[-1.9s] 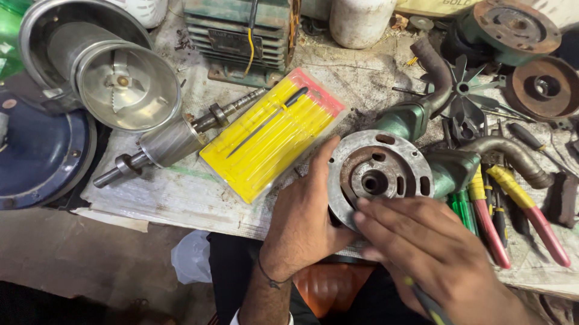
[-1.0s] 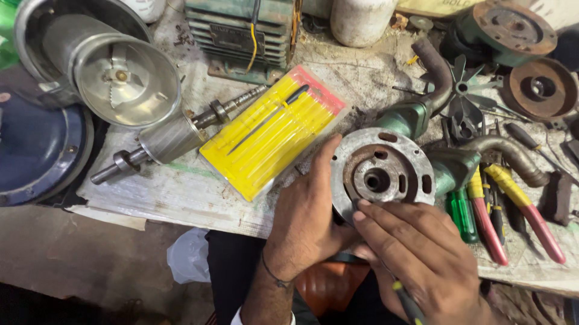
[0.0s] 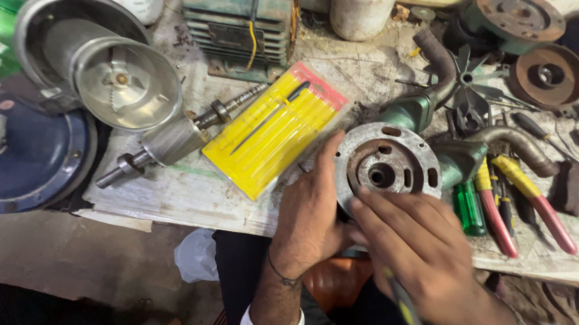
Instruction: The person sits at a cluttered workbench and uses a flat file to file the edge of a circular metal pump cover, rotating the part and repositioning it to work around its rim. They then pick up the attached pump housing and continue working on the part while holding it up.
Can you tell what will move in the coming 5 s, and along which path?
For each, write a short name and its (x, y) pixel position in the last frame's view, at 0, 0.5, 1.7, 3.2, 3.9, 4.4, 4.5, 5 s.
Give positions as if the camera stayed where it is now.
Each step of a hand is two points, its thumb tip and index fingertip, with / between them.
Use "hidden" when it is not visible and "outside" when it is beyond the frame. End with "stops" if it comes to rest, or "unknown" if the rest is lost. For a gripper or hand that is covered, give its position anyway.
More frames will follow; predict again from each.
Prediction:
flat file with black and yellow handle: (390, 275) (393, 278) (388, 268) (382, 265) (382, 257) (389, 247) (380, 263) (446, 256)
left hand: (356, 219)/(337, 134) (355, 221)/(339, 135) (360, 216)/(331, 131) (347, 207)/(332, 129) (355, 215)/(332, 133) (369, 212)/(333, 131) (357, 215)/(333, 130) (375, 222)/(332, 130)
right hand: (361, 229)/(359, 199) (369, 234)/(360, 200) (369, 239)/(358, 209) (364, 229)/(354, 192) (368, 232)/(354, 188) (371, 229)/(354, 183) (371, 230)/(357, 187) (404, 240)/(376, 204)

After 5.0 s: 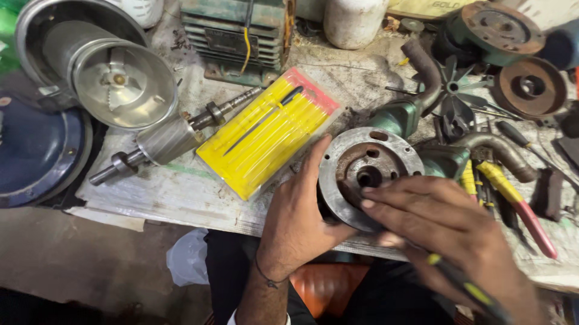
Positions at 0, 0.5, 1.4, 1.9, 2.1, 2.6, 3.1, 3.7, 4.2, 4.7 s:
green pump housing with round metal face and two pipes: (375, 168) (370, 169) (365, 166) stops
flat file with black and yellow handle: (432, 258) (470, 258) (439, 254) (457, 222) (458, 208) (381, 209) (367, 208) (394, 219) (396, 227) (388, 217)
left hand: (365, 225)/(324, 134) (356, 215)/(322, 132) (350, 204)/(313, 129) (351, 207)/(316, 129) (352, 205)/(316, 129) (348, 210)/(314, 128) (373, 240)/(315, 137) (372, 242)/(314, 137) (372, 240)/(312, 141) (374, 233)/(315, 136)
right hand: (392, 242)/(365, 206) (440, 257)/(401, 232) (414, 256)/(390, 223) (443, 225)/(435, 203) (466, 213)/(445, 185) (438, 235)/(392, 206) (447, 236)/(385, 210) (428, 256)/(372, 213) (412, 269)/(367, 217) (434, 262)/(372, 206)

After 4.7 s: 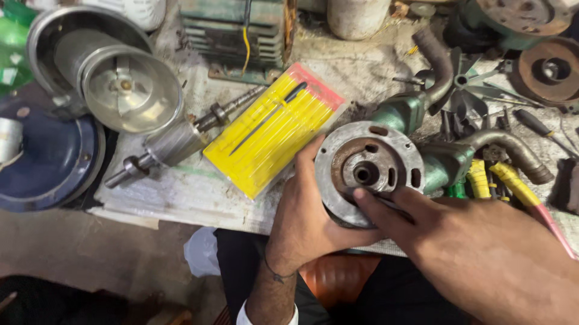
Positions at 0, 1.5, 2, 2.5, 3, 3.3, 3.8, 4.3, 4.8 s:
green pump housing with round metal face and two pipes: (373, 163) (380, 167) (383, 171) (382, 172) (381, 171) (382, 172) (402, 174) (398, 175) (390, 177)
flat file with black and yellow handle: (398, 210) (400, 209) (417, 227) (406, 225) (399, 218) (400, 224) (449, 242) (428, 229) (542, 199)
left hand: (383, 228)/(321, 132) (395, 234)/(322, 147) (400, 236)/(325, 145) (396, 241)/(323, 148) (395, 238)/(319, 146) (400, 238)/(321, 148) (432, 232)/(336, 159) (422, 233)/(330, 167) (423, 253)/(335, 158)
right hand: (446, 255)/(382, 199) (437, 254)/(386, 195) (436, 264)/(385, 215) (432, 264)/(395, 225) (425, 254)/(379, 210) (421, 260)/(384, 214) (461, 279)/(416, 221) (447, 271)/(395, 209) (545, 223)/(556, 177)

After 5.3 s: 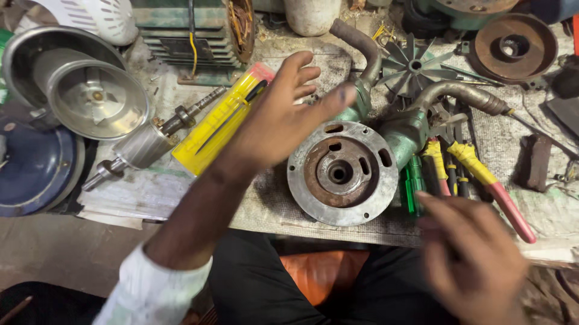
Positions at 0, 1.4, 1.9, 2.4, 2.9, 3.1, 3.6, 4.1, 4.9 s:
green pump housing with round metal face and two pipes: (345, 163) (365, 163) (376, 162) (374, 175) (366, 162) (362, 165) (366, 166) (373, 160) (378, 164)
flat file with black and yellow handle: (432, 185) (438, 179) (458, 169) (448, 213) (470, 167) (492, 172) (503, 175) (434, 174) (425, 173)
left hand: (342, 103)/(306, 55) (376, 75)/(363, 51) (382, 69)/(347, 40) (320, 96)/(248, 72) (282, 151)/(222, 137) (311, 191)/(216, 167) (377, 233)/(318, 146) (392, 232)/(326, 108) (399, 243)/(345, 145)
right hand: (424, 220)/(422, 186) (444, 200)/(432, 162) (439, 206)/(453, 155) (388, 242)/(440, 171) (444, 206)/(470, 126) (501, 189)/(503, 144) (507, 206)/(509, 161) (489, 227)/(458, 186) (502, 260)/(451, 197)

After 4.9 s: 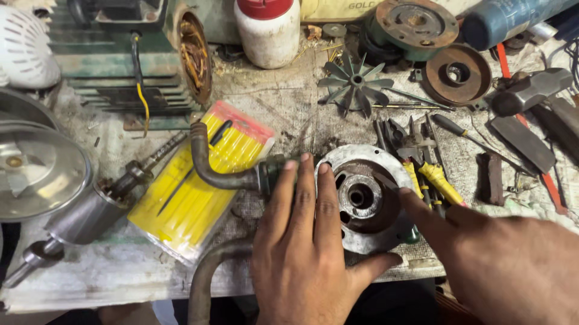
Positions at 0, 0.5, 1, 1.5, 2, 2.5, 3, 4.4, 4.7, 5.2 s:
flat file with black and yellow handle: (391, 185) (385, 176) (388, 180) (389, 191) (393, 197) (399, 201) (408, 227) (382, 215) (391, 222) (391, 223)
left hand: (385, 268)/(321, 178) (390, 254)/(318, 172) (413, 248)/(382, 239) (405, 263)/(372, 258) (406, 262)/(372, 254) (423, 252)/(402, 210) (408, 258)/(395, 215) (395, 279)/(358, 263) (387, 285)/(360, 265) (409, 290)/(360, 263)
right hand: (469, 260)/(417, 205) (458, 242)/(421, 190) (453, 231)/(413, 187) (467, 255)/(414, 199) (448, 297)/(416, 203) (415, 276)/(409, 213) (436, 289)/(432, 247) (403, 251)/(408, 249) (393, 262)/(398, 243) (408, 276)/(414, 265)

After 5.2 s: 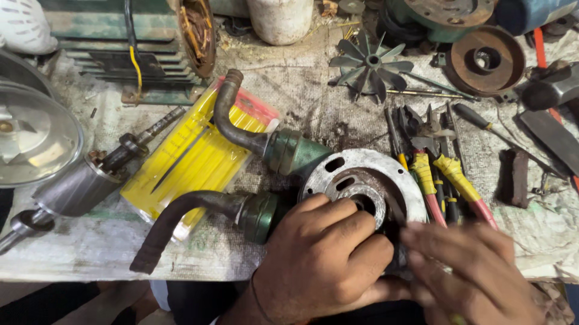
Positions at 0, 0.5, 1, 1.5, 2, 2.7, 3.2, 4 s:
green pump housing with round metal face and two pipes: (355, 192) (353, 191) (353, 188) (352, 187) (349, 192) (352, 217) (355, 213) (356, 215)
flat file with black and yellow handle: (398, 219) (393, 206) (443, 297) (444, 287) (460, 306) (391, 236) (391, 232) (398, 232)
left hand: (412, 291)/(362, 259) (405, 285)/(360, 260) (403, 261)/(362, 259) (377, 250)/(358, 257) (395, 272)/(350, 265) (378, 319)/(319, 279) outside/(320, 276) outside/(327, 277)
right hand: (411, 276)/(419, 265) (402, 272)/(403, 249) (421, 266)/(415, 250) (410, 243)/(408, 227) (408, 280)/(409, 254) (405, 303)/(402, 276) (400, 301)/(404, 276) (415, 291)/(416, 271)

